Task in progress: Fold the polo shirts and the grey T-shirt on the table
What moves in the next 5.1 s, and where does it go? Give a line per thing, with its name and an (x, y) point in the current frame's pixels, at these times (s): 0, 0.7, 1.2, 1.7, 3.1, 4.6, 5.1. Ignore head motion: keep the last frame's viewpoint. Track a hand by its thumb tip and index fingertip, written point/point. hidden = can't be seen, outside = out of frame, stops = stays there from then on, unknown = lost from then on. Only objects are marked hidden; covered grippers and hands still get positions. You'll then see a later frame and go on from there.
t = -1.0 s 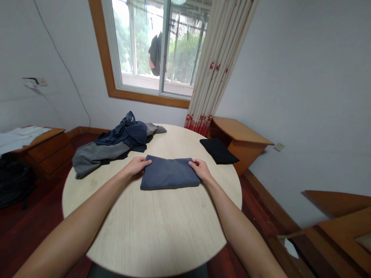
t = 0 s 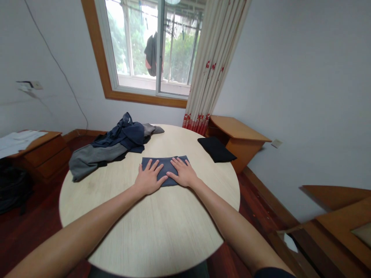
folded slate-blue shirt: (166, 170) (168, 168) (162, 167) (161, 176) (170, 191) (211, 147) (214, 146)
left hand: (167, 176)/(164, 165) (157, 167)/(153, 156) (139, 161)/(140, 155) (168, 177)/(164, 163) (165, 163)/(167, 161) (165, 173)/(167, 172) (155, 157)/(156, 164)
right hand: (167, 173)/(169, 161) (181, 160)/(180, 154) (176, 167)/(179, 171) (173, 168)/(172, 165) (177, 161)/(179, 151) (202, 141)/(203, 137) (179, 164)/(178, 159)

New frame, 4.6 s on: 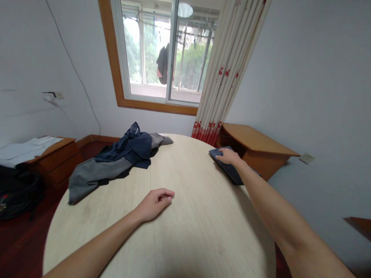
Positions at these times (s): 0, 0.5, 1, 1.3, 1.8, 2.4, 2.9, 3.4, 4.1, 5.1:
folded slate-blue shirt: (228, 166) (240, 178) stops
navy polo shirt: (131, 145) (131, 145) (131, 145) (131, 145) (130, 148) (161, 206) (169, 224) (171, 226) (182, 253) (189, 239)
left hand: (172, 199)/(175, 197) (161, 178)/(163, 184) (124, 159)/(122, 153) (122, 163)/(122, 162) (122, 158)/(122, 149) (183, 219)/(198, 206) (148, 216)/(157, 185) (158, 194)/(166, 187) (171, 218)/(189, 227) (171, 196)/(172, 200)
right hand: (216, 157)/(217, 152) (189, 185)/(188, 178) (189, 184)/(189, 176) (189, 184)/(189, 176) (188, 184)/(188, 176) (190, 177)/(192, 167) (176, 206)/(171, 186) (176, 204)/(169, 194) (182, 199)/(174, 187) (190, 189)/(191, 188)

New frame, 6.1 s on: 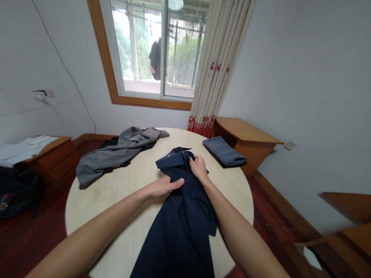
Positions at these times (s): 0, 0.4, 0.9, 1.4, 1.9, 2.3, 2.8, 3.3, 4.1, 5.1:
navy polo shirt: (181, 216) (166, 201) (164, 200) (163, 209) (165, 211) (167, 196) (151, 195) (151, 198) (154, 188) (171, 168)
right hand: (187, 155)/(190, 159) (210, 154)/(215, 152) (203, 152)/(205, 152) (185, 163)/(188, 162) (180, 167)/(181, 163) (209, 149)/(211, 149) (193, 166)/(197, 160) (193, 172)/(195, 169) (215, 145)/(220, 148) (197, 176)/(188, 173)

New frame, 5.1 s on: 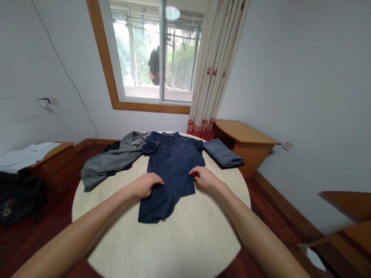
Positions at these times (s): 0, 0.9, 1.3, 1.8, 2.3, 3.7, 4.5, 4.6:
navy polo shirt: (171, 170) (178, 184) (174, 182) (174, 182) (174, 181) (173, 199) stops
left hand: (150, 188)/(165, 186) (121, 214)/(126, 218) (169, 189)/(171, 183) (161, 175)/(158, 167) (147, 174)/(145, 170) (165, 170)/(163, 164) (131, 155)/(122, 150) (132, 155)/(126, 154)
right hand: (196, 177)/(187, 174) (243, 195)/(243, 197) (188, 170)/(186, 166) (190, 171)/(191, 165) (206, 173)/(207, 170) (181, 168)/(183, 162) (196, 164)/(198, 160) (196, 164)/(198, 160)

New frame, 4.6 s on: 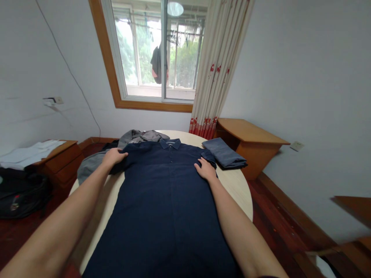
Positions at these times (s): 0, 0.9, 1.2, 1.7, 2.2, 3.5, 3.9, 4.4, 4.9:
navy polo shirt: (168, 201) (168, 199) (167, 198) (167, 204) (169, 206) (171, 192) stops
right hand: (195, 164)/(198, 160) (196, 163)/(197, 159) (205, 159)/(204, 157) (203, 158)/(204, 151) (220, 154)/(225, 149) (180, 153)/(183, 150) (183, 153)/(186, 149) (186, 159)/(190, 155) (191, 159)/(195, 155)

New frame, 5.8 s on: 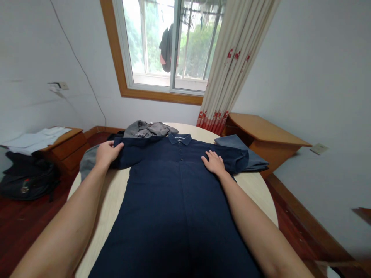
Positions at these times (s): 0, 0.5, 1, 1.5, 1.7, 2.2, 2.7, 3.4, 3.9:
grey T-shirt: (93, 158) (93, 158) (93, 158) (115, 149) (116, 147) stops
left hand: (124, 143)/(120, 145) (142, 149)/(141, 152) (146, 157)/(147, 153) (147, 142)/(147, 139) (146, 141)/(146, 136) (154, 138)/(151, 140) (152, 139)/(149, 138) (156, 149)/(150, 142) (158, 153)/(153, 146)

